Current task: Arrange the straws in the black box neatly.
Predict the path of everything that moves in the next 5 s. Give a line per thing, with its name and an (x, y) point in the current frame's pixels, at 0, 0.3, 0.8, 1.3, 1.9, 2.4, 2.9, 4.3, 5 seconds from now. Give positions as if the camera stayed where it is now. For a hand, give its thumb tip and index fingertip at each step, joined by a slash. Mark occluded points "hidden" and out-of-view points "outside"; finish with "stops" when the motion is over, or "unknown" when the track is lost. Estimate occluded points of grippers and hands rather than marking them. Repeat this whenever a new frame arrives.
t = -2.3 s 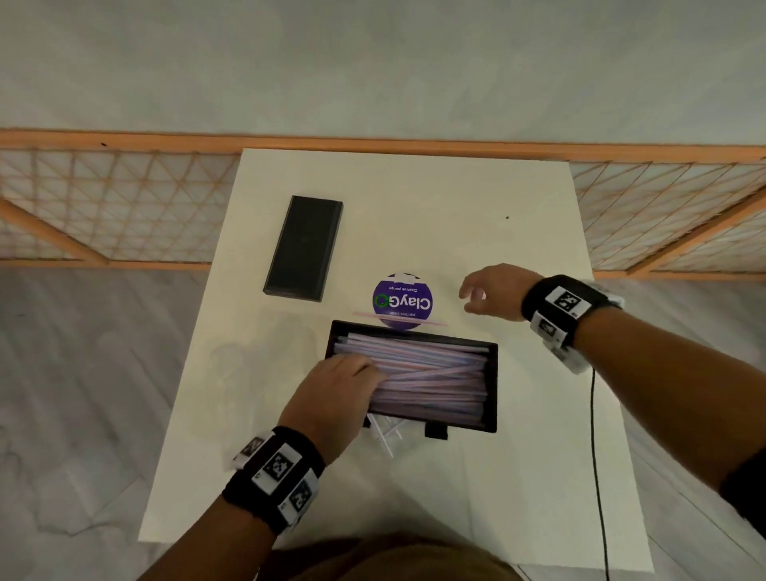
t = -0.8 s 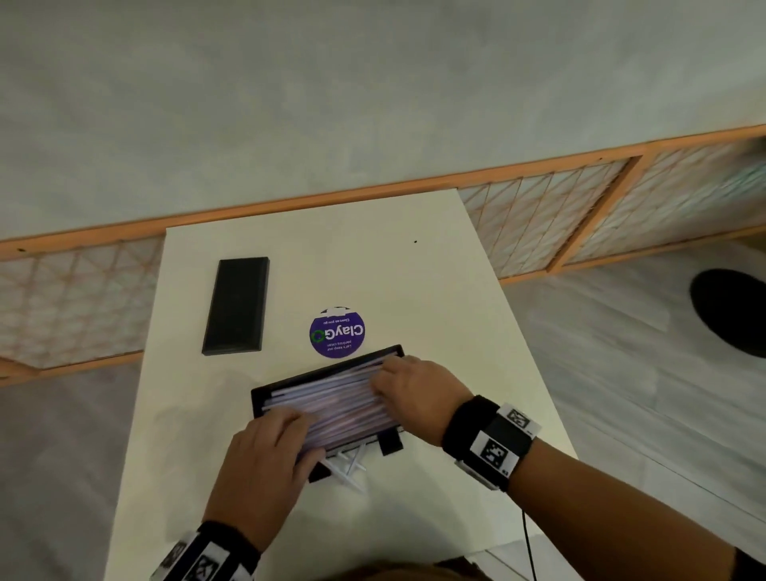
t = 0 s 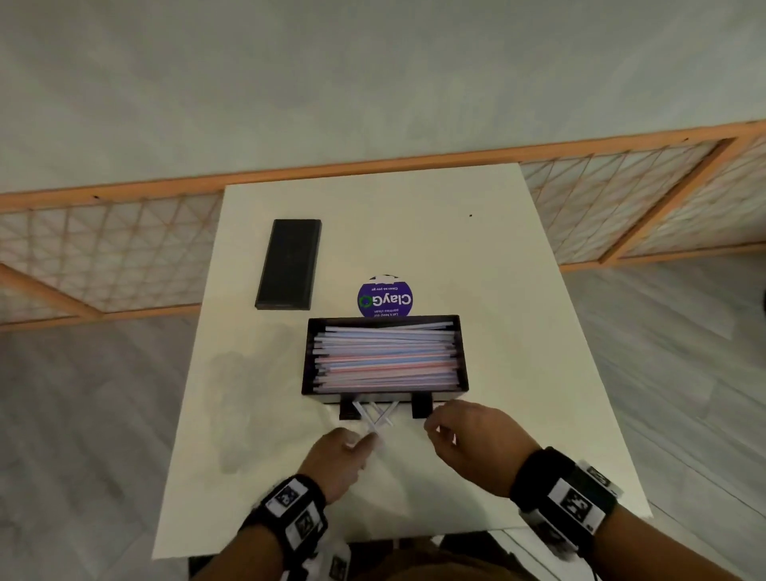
small bunch of pale straws: (375, 418) (379, 407) (386, 399) (388, 423) (383, 429) (395, 345) (385, 343) hidden hidden
left hand: (378, 434)/(362, 456) (397, 415)/(373, 436) (412, 391)/(406, 409) (392, 452)/(388, 473) (359, 474)/(336, 490) (344, 355)/(350, 338) (372, 355)/(358, 328) (373, 356)/(361, 324) (374, 357)/(360, 338)
right hand: (433, 431)/(425, 426) (428, 393)/(433, 371) (434, 379)/(440, 387) (434, 377)/(443, 386) (442, 375)/(441, 357) (449, 370)/(443, 358) (394, 368)/(397, 335) (377, 380)/(385, 356) (414, 352)/(416, 342)

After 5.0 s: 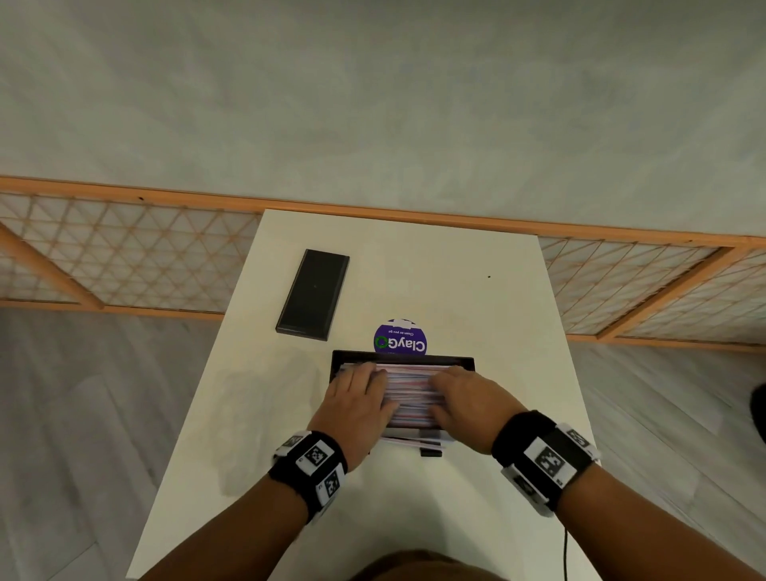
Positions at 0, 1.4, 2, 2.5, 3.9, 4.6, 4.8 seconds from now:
pile of pink and blue straws: (408, 394) (398, 391) (393, 389) (395, 395) (399, 385) (403, 397) (400, 397)
left hand: (393, 401)/(379, 379) (385, 403)/(381, 391) (382, 404)/(379, 390) (383, 396)/(384, 375) (375, 389)/(378, 374) (392, 396)/(385, 381) (403, 411)/(389, 401)
right hand: (433, 402)/(435, 392) (387, 402)/(406, 392) (387, 402)/(396, 396) (406, 412)/(401, 385) (389, 449)/(384, 404) (424, 387)/(415, 373) (416, 388)/(413, 388)

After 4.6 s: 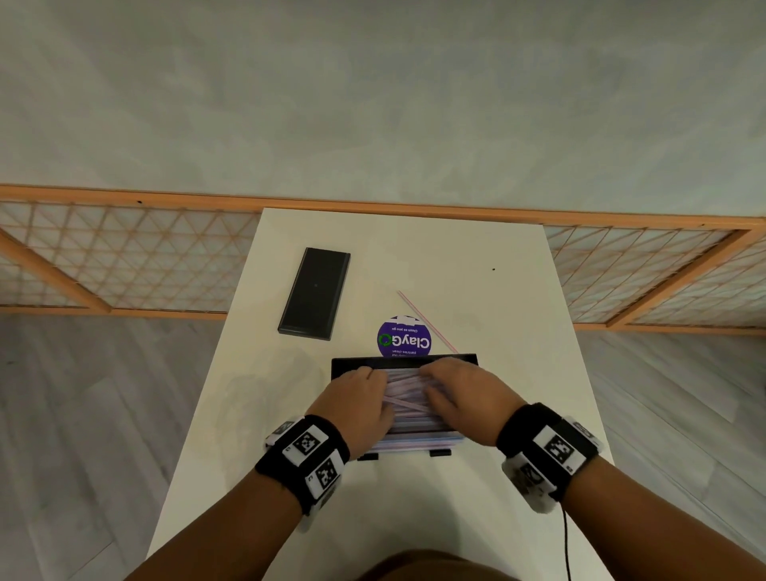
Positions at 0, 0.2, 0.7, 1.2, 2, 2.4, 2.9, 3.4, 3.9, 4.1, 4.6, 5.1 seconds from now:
pink straw: (429, 322) (429, 322) (429, 322) (429, 322) (427, 322) (420, 331) (406, 385) hidden hidden hidden hidden hidden
left hand: (396, 398)/(388, 382) (407, 413)/(393, 402) (404, 420)/(394, 382) (402, 429)/(385, 412) (401, 431)/(400, 418) (403, 431)/(394, 419) (388, 422)/(379, 425) (375, 418)/(372, 408) (367, 403)/(365, 404) (301, 410)/(300, 400) (347, 453)/(350, 452) (343, 443)/(342, 438)
right hand: (427, 389)/(419, 374) (420, 388)/(417, 388) (409, 392)/(419, 397) (411, 376)/(413, 377) (439, 333)/(456, 323) (443, 343)/(445, 339) (456, 379)/(459, 379) (444, 418)/(450, 425) (464, 417)/(486, 434) (481, 474)/(486, 496) (461, 445)/(458, 456) (459, 453)/(458, 456)

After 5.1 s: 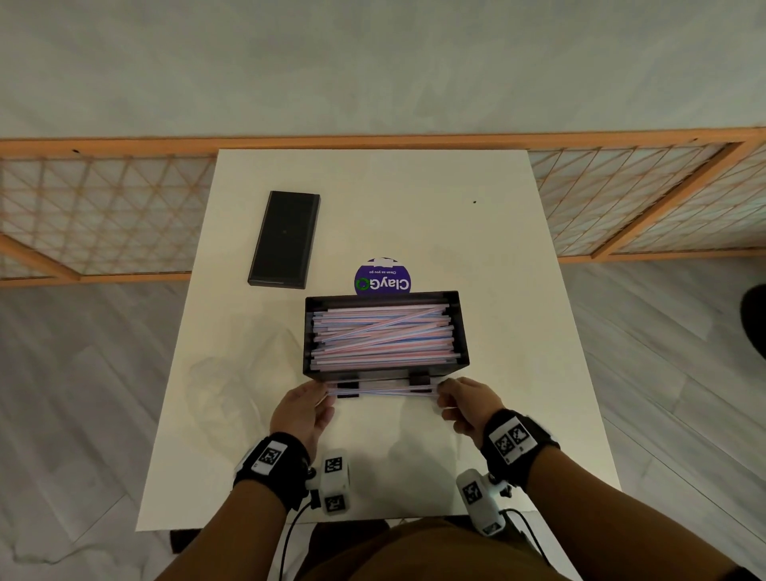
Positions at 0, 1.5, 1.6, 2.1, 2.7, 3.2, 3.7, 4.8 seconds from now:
pale striped straw: hidden (391, 387) (404, 387) (424, 341) (411, 354) (411, 354) (411, 339) hidden
small bunch of striped straws: (383, 389) (379, 375) (380, 375) (387, 371) (390, 371) (396, 372) (419, 394) (369, 318)
pile of pink and blue straws: (383, 337) (383, 337) (383, 337) (383, 337) (383, 337) (383, 337) (383, 337) (370, 319)
left hand: (325, 388)/(323, 384) (357, 378)/(367, 396) (365, 376)/(374, 395) (388, 365)/(382, 382) (390, 367)/(388, 369) (383, 368)/(376, 374) (405, 387)/(404, 391) (340, 324)/(337, 334)
right hand: (441, 389)/(440, 392) (423, 397)/(426, 390) (432, 396)/(441, 398) (442, 359)/(454, 343) (450, 345)/(436, 348) (448, 344)/(431, 344) (438, 345)/(440, 339) (402, 314)/(386, 298)

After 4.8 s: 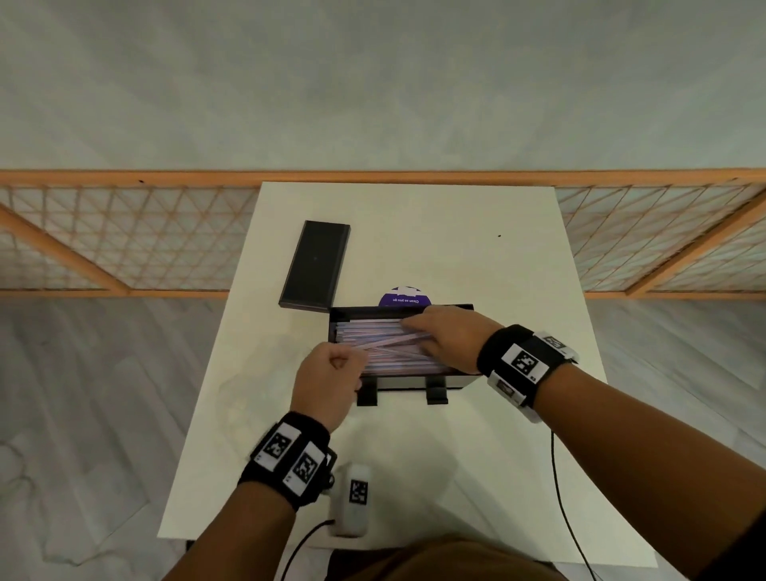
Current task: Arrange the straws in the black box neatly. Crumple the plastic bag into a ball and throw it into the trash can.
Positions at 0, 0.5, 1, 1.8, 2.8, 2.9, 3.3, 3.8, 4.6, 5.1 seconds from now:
pile of pink and blue straws: (390, 346) (399, 345) (405, 343) stops
clear plastic bag: (257, 393) (257, 393) (257, 393) (257, 393) (297, 421) (303, 421) (296, 429) (351, 430) (401, 525) (176, 491)
left hand: (361, 349)/(358, 359) (361, 348)/(364, 336) (382, 342)/(377, 322) (387, 348)/(387, 343) (296, 486)/(297, 407) (291, 481)/(298, 408) (289, 432)/(288, 427) (355, 406)/(350, 405) (456, 521)/(402, 412) (184, 476)/(201, 483)
right hand: (421, 343)/(406, 326) (438, 354)/(429, 350) (440, 341)/(439, 324) (447, 357)/(441, 345) (406, 498)/(404, 471) (405, 504)/(402, 479) (397, 504)/(398, 478) (350, 410)/(355, 346) (361, 468)/(342, 451) (300, 528)/(293, 486)

